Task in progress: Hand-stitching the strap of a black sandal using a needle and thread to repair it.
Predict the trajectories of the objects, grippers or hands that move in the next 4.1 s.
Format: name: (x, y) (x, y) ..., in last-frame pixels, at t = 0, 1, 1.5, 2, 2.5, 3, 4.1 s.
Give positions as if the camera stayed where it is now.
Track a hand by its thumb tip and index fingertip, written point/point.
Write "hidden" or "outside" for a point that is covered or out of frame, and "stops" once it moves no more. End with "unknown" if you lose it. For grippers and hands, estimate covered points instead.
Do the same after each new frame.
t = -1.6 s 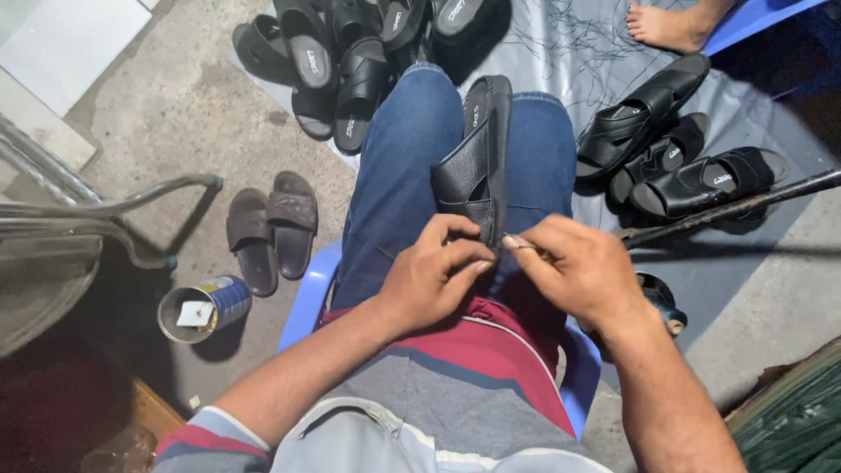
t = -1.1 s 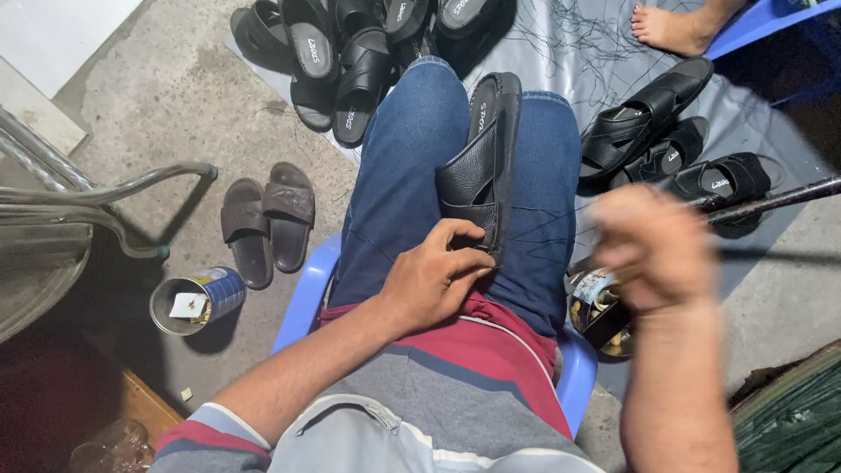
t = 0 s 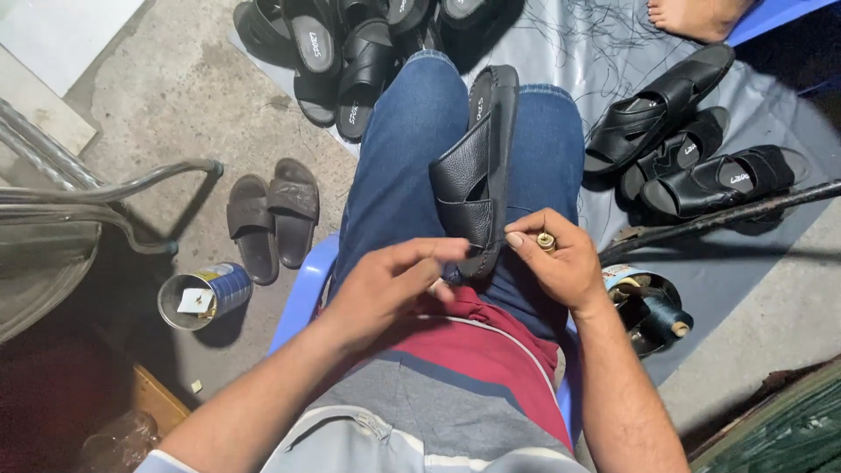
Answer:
brass-tipped stitching awl: (544, 242) (550, 268) (504, 243) (501, 238) (493, 242) hidden (497, 242)
left hand: (437, 263)/(462, 272) (374, 239)/(383, 246) (470, 272)/(465, 257) (476, 240)/(474, 249) (479, 243)/(479, 246) (470, 261)/(474, 258) (478, 256)/(460, 238)
right hand: (514, 236)/(511, 227) (525, 268)/(518, 245) (540, 264)/(505, 241) (539, 254)/(500, 234) (517, 259)/(498, 245) (502, 239)/(506, 238) (497, 238)/(496, 233)

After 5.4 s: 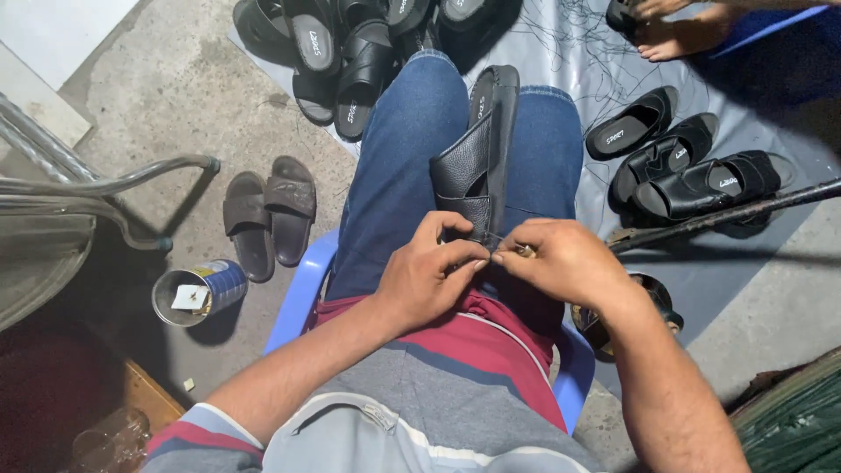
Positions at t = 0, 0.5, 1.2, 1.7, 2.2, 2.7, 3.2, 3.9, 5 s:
brass-tipped stitching awl: (523, 250) (763, 199) (508, 226) (532, 248) (572, 255) (500, 230) stops
black thread: (520, 213) (537, 220) (524, 215) (514, 212) (520, 214) (515, 210) (510, 207) hidden hidden
left hand: (477, 267)/(484, 257) (467, 268)/(475, 262) (437, 324)/(453, 340) (465, 252)/(464, 245) (344, 218)/(330, 220) (468, 249)/(463, 253) (473, 238)/(464, 246) (483, 246)/(481, 246) (433, 261)/(439, 263)
right hand: (504, 260)/(504, 255) (648, 205)/(659, 181) (491, 226)/(485, 216) (505, 240)/(497, 234) (544, 262)/(533, 231) (525, 246)/(498, 229) (532, 240)/(497, 224) (518, 245)/(499, 235) (509, 230)/(505, 230)

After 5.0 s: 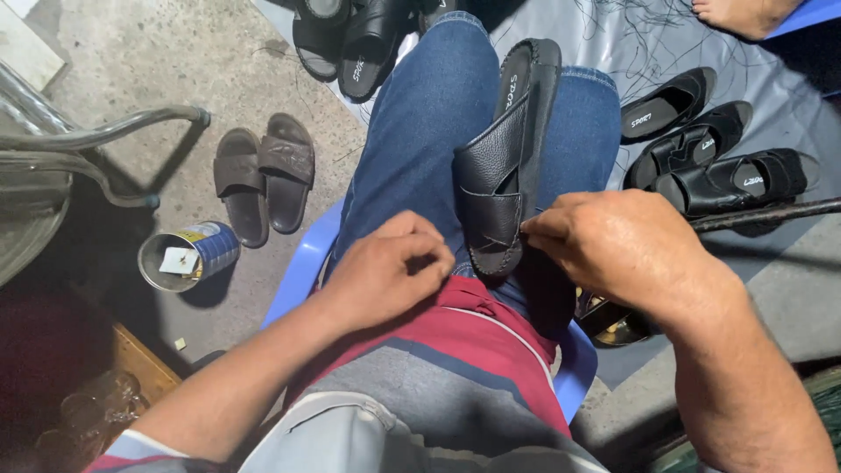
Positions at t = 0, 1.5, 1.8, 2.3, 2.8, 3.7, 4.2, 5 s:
black leather sandal: (505, 158) (506, 164) (509, 151) (511, 161) (506, 162) (502, 159) (502, 165) outside
brass-tipped stitching awl: (523, 234) (579, 222) (620, 257) (563, 262) outside (565, 240) (560, 252) (796, 178)
black thread: hidden (547, 241) (560, 241) (562, 236) (564, 231) (534, 217) hidden hidden
left hand: (448, 269)/(454, 271) (481, 254)/(487, 212) (519, 247)/(527, 242) (503, 269)/(510, 262) (484, 268)/(491, 250) (484, 260)/(476, 250) (467, 259)/(474, 245) (351, 371)/(359, 358)
right hand: (536, 242)/(530, 239) (626, 253)/(576, 214) (567, 275)/(552, 207) (534, 266)/(527, 259) (698, 217)/(760, 180) (535, 235)/(531, 231) (524, 252)/(527, 227) (729, 181)/(730, 109)

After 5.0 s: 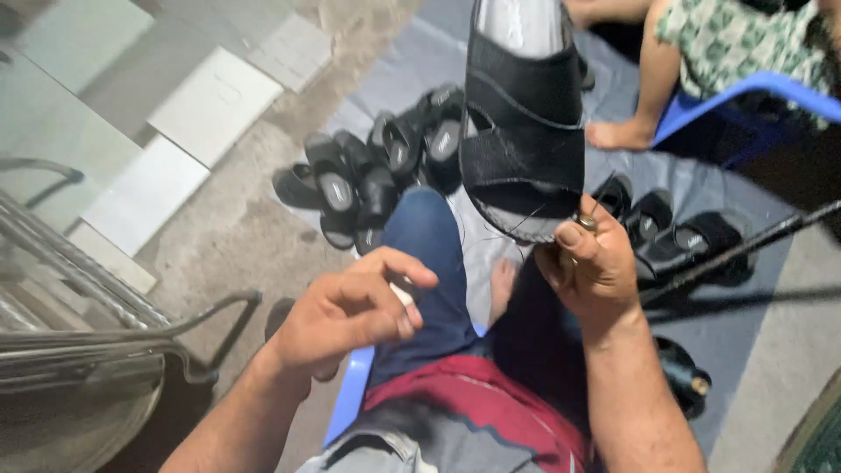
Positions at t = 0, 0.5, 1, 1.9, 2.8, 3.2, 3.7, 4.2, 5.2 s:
black leather sandal: (523, 116) (532, 84) (545, 188) (479, 264) stops
brass-tipped stitching awl: (585, 223) (583, 213) (600, 294) (543, 355) (505, 307) stops
left hand: (403, 327)/(405, 335) outside/(451, 465) (413, 468)/(410, 456) (489, 339)/(480, 327) (491, 318)/(492, 324) (490, 318)/(491, 322) (492, 321)/(491, 322) (458, 356)/(458, 351) (486, 334)/(468, 320)
right hand: (556, 232)/(548, 204) (587, 219)/(550, 192) (561, 302)/(562, 286) (522, 366)/(517, 329) (527, 316)/(505, 306) (523, 321)/(503, 310) (507, 308)/(503, 310) stops

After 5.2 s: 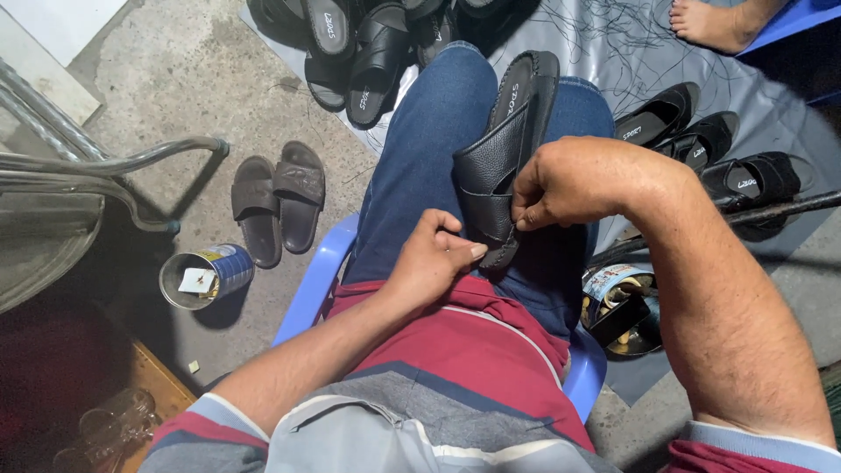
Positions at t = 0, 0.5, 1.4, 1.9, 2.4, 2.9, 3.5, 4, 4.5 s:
brass-tipped stitching awl: (515, 226) (536, 228) (567, 230) (633, 223) (567, 239) (555, 230) (558, 237) (597, 242) (525, 229)
left hand: (484, 253)/(466, 231) (470, 248)/(469, 224) (510, 238)/(513, 230) (498, 264)/(498, 259) (473, 256)/(475, 237) (465, 278)/(478, 266) (468, 244)/(474, 236) (443, 250)/(446, 216) (493, 238)/(483, 241)
right hand: (518, 227)/(519, 225) (586, 229)/(531, 206) (530, 238)/(524, 234) (585, 240)/(577, 235) (566, 249)/(565, 217) (526, 226)/(524, 215) (527, 232)/(522, 225) (580, 258)/(564, 215) (556, 244)/(524, 228)

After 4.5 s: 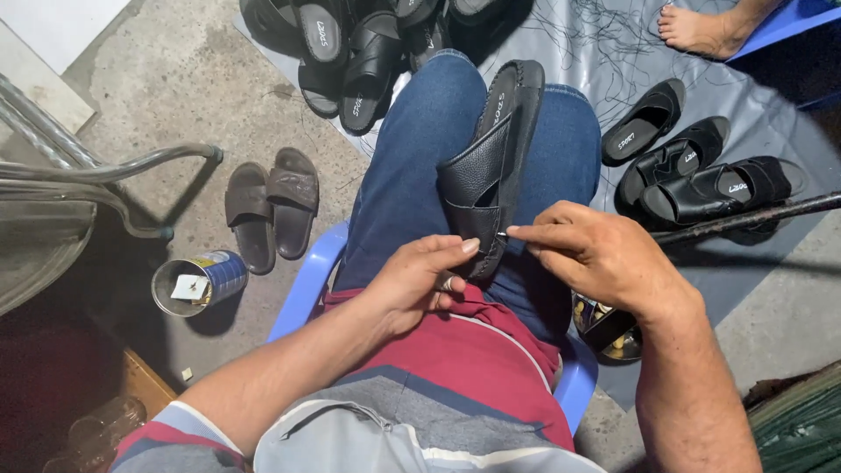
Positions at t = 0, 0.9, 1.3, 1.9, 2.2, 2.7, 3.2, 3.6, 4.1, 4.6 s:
left hand: (478, 245)/(469, 247) (484, 244)/(477, 251) (487, 247)/(486, 252) (487, 250)/(487, 253) (476, 253)/(478, 256) (457, 272)/(463, 266) (475, 256)/(455, 240) (461, 256)/(460, 217) (503, 278)/(490, 200) (493, 267)/(479, 206)
right hand: (539, 250)/(508, 234) (532, 253)/(507, 235) (530, 253)/(507, 239) (519, 250)/(515, 242) (515, 245)/(515, 241) (520, 233)/(506, 228) (516, 235)/(506, 231) (522, 248)/(512, 244) (535, 254)/(509, 224) (526, 256)/(499, 226)

